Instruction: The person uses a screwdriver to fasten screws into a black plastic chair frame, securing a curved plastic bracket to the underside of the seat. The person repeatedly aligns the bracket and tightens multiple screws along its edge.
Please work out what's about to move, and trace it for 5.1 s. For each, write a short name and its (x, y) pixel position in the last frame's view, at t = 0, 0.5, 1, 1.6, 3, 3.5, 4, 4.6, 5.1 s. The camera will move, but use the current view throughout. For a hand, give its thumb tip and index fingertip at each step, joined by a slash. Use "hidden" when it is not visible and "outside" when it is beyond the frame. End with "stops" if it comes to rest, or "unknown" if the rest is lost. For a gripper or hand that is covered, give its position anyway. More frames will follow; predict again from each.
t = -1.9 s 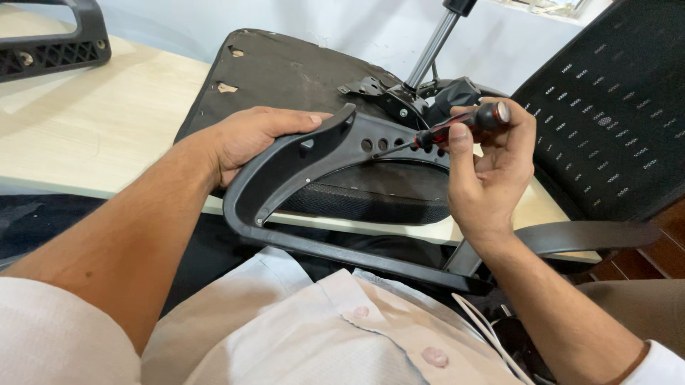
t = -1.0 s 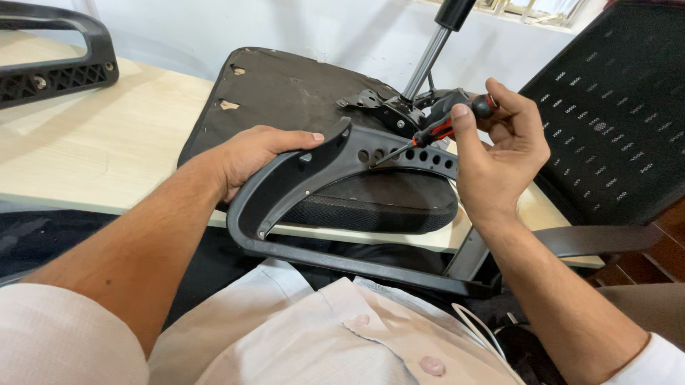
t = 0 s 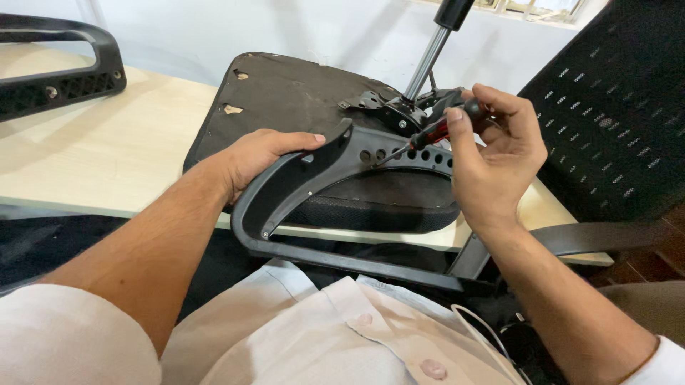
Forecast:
red and black screwdriver: (433, 132) (433, 134) (433, 132) (435, 135) (428, 139) (421, 138) (424, 137) stops
left hand: (319, 139)/(319, 164) (317, 139)/(320, 163) (317, 138)/(319, 164) (316, 139)/(322, 159) (316, 140)/(319, 166) (315, 143)/(319, 167) (309, 163)/(318, 150) (309, 163)/(322, 141) (331, 155)/(331, 160)
right hand: (455, 112)/(477, 91) (450, 116)/(476, 88) (456, 117)/(480, 79) (454, 118)/(474, 90) (443, 110)/(463, 113) (438, 120)/(459, 96) (449, 132)/(473, 96) (457, 128)/(477, 92) (455, 114)/(472, 92)

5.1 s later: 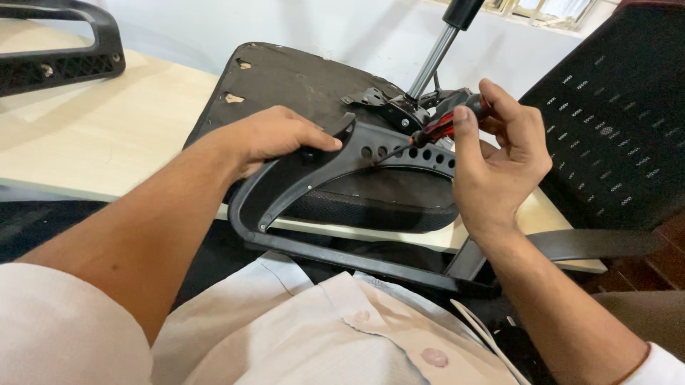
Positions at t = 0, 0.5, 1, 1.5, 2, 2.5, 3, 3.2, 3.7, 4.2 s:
left hand: (334, 145)/(333, 151) (323, 131)/(323, 155) (322, 133)/(320, 153) (321, 133)/(320, 152) (321, 133)/(318, 153) (349, 127)/(338, 128) (366, 156)/(364, 120) (368, 161)/(360, 120) (363, 143)/(356, 122) (347, 120)/(339, 153)
right hand: (462, 111)/(481, 90) (458, 115)/(475, 95) (461, 111)/(488, 104) (461, 112)/(477, 81) (461, 126)/(479, 91) (447, 116)/(463, 98) (450, 114)/(463, 92) (448, 118)/(476, 102) (453, 117)/(472, 86) (446, 123)/(472, 85)

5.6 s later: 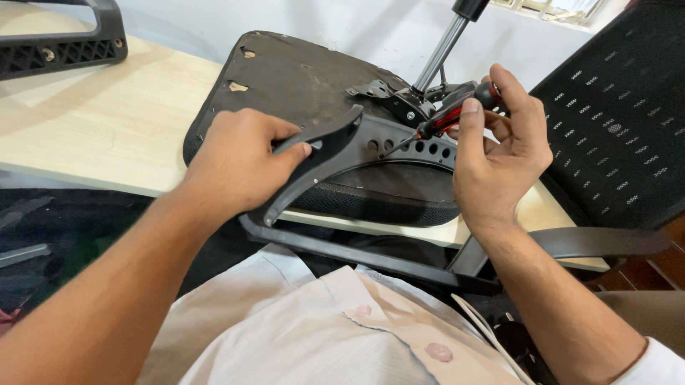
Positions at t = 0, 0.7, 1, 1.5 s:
red and black screwdriver: (441, 121) (427, 125) (431, 117) (432, 100)
black plastic armrest frame with curved perforated bracket: (351, 152) (348, 132) stops
left hand: (303, 150)/(295, 137) (366, 184)/(364, 173) (367, 205)/(357, 167) (369, 210)/(355, 170)
right hand: (473, 104)/(492, 75) (444, 110)/(466, 89) (456, 101)/(482, 59) (463, 69)/(474, 44)

